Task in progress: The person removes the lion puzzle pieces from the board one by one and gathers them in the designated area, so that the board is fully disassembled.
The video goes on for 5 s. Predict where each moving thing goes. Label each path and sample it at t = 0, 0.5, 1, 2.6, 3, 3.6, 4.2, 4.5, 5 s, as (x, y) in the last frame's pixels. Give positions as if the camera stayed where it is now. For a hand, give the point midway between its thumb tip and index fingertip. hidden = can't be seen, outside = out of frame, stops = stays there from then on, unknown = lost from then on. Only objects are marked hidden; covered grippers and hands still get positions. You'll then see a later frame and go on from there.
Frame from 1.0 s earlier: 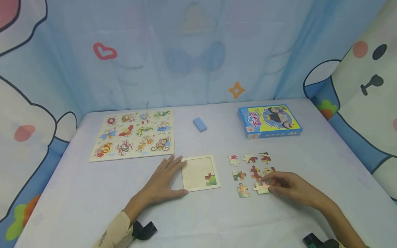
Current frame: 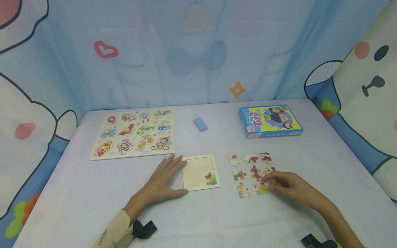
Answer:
green and brown corner jigsaw piece: (211, 179) (211, 179) (211, 179) (210, 178) (210, 178) (210, 178) (212, 174) (219, 167) (238, 169)
right hand: (273, 183) (262, 172) (226, 167) (219, 171) (220, 173) (220, 173) (223, 168) (230, 162) (248, 163)

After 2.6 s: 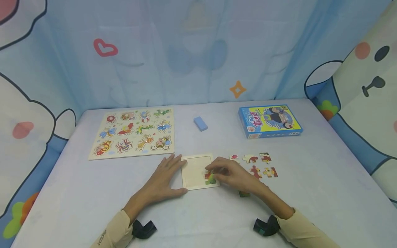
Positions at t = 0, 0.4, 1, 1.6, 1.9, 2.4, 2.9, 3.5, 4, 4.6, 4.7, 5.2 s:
green and brown corner jigsaw piece: (210, 178) (210, 178) (210, 178) (212, 174) (220, 167) (238, 169) (263, 174) (277, 182) (279, 186) stops
right hand: (219, 171) (220, 172) (220, 173) (223, 168) (230, 162) (248, 163) (273, 168) (285, 175) (286, 179) stops

